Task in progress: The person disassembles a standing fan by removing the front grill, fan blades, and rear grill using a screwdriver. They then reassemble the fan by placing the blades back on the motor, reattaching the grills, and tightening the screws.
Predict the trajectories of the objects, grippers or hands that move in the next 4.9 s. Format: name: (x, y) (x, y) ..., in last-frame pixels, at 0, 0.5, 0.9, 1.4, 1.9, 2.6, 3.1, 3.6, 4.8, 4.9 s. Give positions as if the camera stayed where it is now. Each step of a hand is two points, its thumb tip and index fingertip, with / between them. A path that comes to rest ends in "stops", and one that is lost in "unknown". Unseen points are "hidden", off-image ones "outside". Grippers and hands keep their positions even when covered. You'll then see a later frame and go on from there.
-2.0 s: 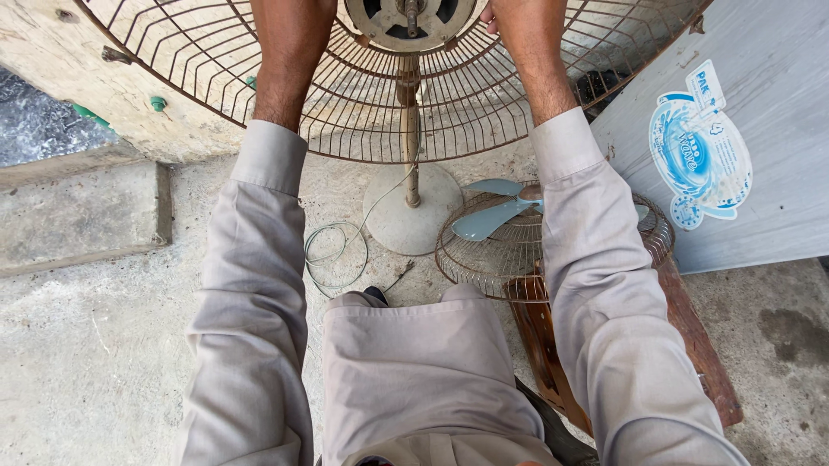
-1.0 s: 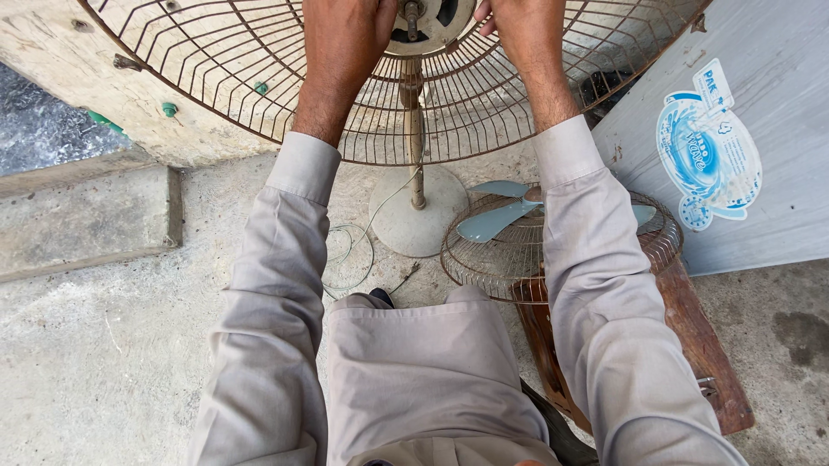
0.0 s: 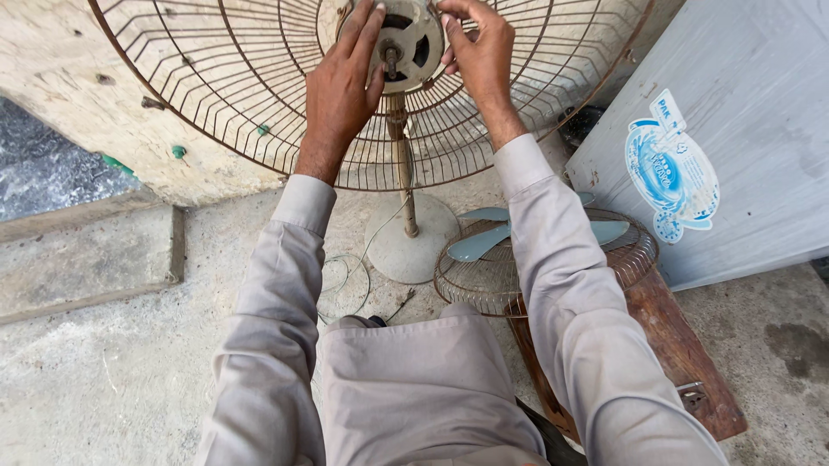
small metal nut: (439, 13) (433, 18) (429, 14) (428, 15) (443, 19) (419, 38) hidden hidden hidden hidden
small metal nut: hidden hidden hidden hidden hidden (356, 34) (339, 20) (340, 7) (338, 12) (339, 16)
left hand: (378, 66)/(375, 10) (384, 74)/(372, 3) (386, 72)/(370, 6) (387, 70)/(370, 8) (388, 69)/(372, 6) (357, 38)/(349, 25) (335, 22)/(334, 11) (340, 8)/(327, 12) (339, 19)/(333, 9) (342, 18)/(330, 13)
right hand: (446, 17)/(444, 7) (434, 16)/(438, 27) (437, 27)/(432, 18) (432, 19)/(442, 27) (444, 22)/(442, 15) (426, 46)/(420, 37) (375, 27)/outside (380, 28)/outside (389, 39)/outside (389, 41)/outside

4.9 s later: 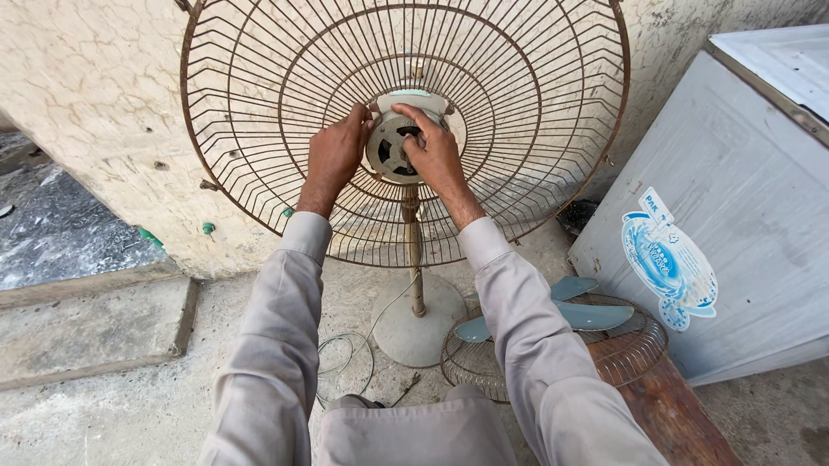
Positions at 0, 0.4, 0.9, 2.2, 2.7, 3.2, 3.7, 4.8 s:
left hand: (373, 122)/(364, 118) (373, 120)/(365, 117) (377, 120)/(366, 118) (378, 117)/(365, 120) (376, 120)/(366, 121) (376, 119)/(370, 116) (377, 117)/(365, 125) (408, 205)/(420, 218)
right hand: (409, 139)/(396, 103) (410, 141)/(397, 104) (411, 143)/(398, 106) (412, 144)/(402, 104) (412, 145)/(402, 105) (413, 146)/(402, 105) (413, 146)/(403, 105) (473, 183)/(447, 176)

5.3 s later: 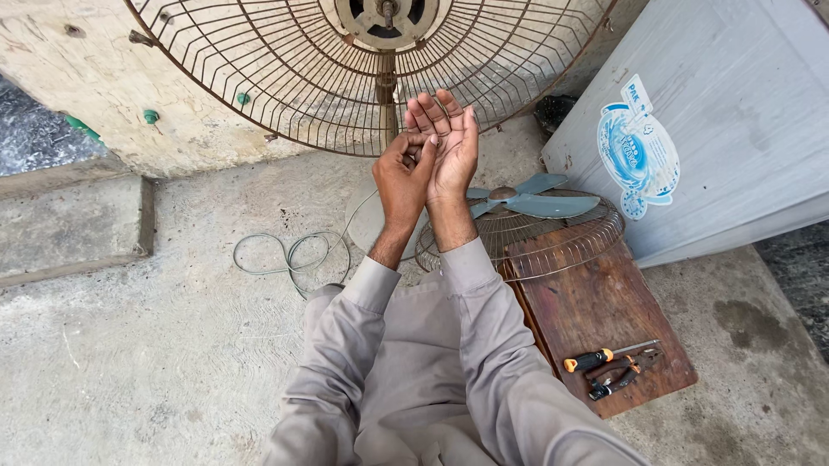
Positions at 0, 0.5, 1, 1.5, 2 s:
small metal nut: hidden (449, 152) (456, 157) (462, 161) (525, 186)
small metal nut: hidden (443, 156) (450, 160) (458, 163) (518, 187)
left hand: (432, 141)/(429, 141) (443, 161)/(438, 141) (443, 167)/(442, 149) (459, 172)/(455, 158) (515, 194)/(511, 182)
right hand: (473, 110)/(440, 93) (499, 127)/(456, 96) (506, 129)/(454, 93) (519, 123)/(468, 96) (605, 163)/(551, 125)

